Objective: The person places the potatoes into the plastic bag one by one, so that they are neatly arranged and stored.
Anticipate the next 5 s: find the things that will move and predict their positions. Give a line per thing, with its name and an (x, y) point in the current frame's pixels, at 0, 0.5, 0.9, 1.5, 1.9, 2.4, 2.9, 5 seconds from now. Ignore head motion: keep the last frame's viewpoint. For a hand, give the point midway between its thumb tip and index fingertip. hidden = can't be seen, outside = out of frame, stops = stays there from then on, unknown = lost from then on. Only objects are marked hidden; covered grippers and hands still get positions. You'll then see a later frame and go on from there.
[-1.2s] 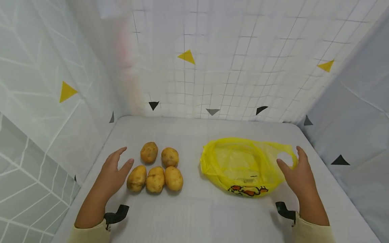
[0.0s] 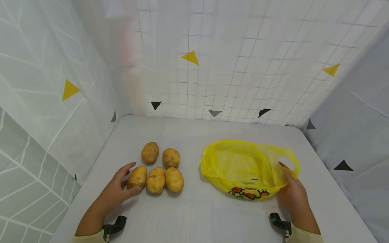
yellow-brown potato: (137, 178) (138, 177) (136, 173) (162, 149) (185, 144) (202, 143) (213, 147) (222, 155)
left hand: (143, 175) (144, 178) (142, 171) (170, 151) (193, 145) (210, 144) (221, 147) (229, 155)

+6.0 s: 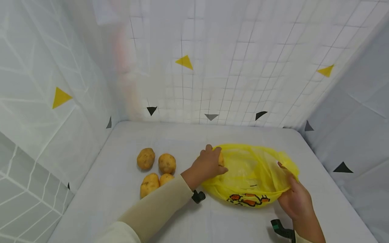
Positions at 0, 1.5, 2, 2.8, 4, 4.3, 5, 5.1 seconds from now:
left hand: (228, 160) (218, 163) (211, 162) (191, 158) (161, 171) (160, 178) (162, 186) (162, 187)

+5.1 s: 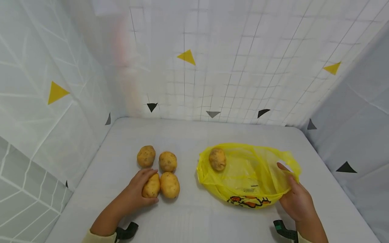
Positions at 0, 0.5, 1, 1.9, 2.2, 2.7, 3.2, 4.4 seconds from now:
yellow-brown potato: (151, 186) (149, 184) (146, 181) (161, 166) (176, 162) (188, 158) (198, 154) (230, 151)
left hand: (162, 186) (159, 183) (157, 180) (172, 165) (187, 161) (198, 159) (208, 154) (240, 151)

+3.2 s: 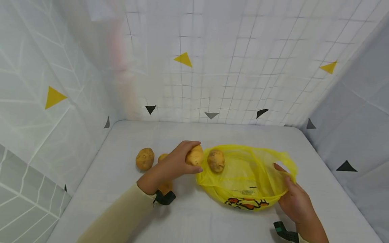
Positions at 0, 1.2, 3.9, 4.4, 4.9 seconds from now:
yellow-brown potato: (194, 156) (228, 152) (235, 160) (234, 160) (230, 160)
left hand: (206, 156) (238, 152) (243, 160) (242, 159) (238, 154)

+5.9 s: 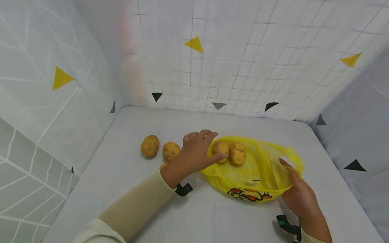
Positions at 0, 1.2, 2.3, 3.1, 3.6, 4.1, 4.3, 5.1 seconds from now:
yellow-brown potato: (167, 171) (167, 171) (167, 171) (169, 178) (173, 175) (186, 172) (189, 171) (212, 163)
left hand: (225, 145) (190, 160) (179, 176) (179, 177) (185, 173) (197, 171) (200, 170) (221, 162)

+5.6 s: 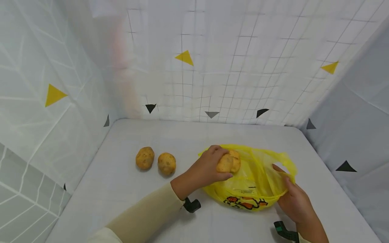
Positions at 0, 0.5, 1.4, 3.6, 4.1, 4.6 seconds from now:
yellow-brown potato: (225, 163) (235, 160) (253, 157) (254, 166) (253, 169) (253, 169)
left hand: (235, 164) (246, 162) (263, 159) (262, 167) stops

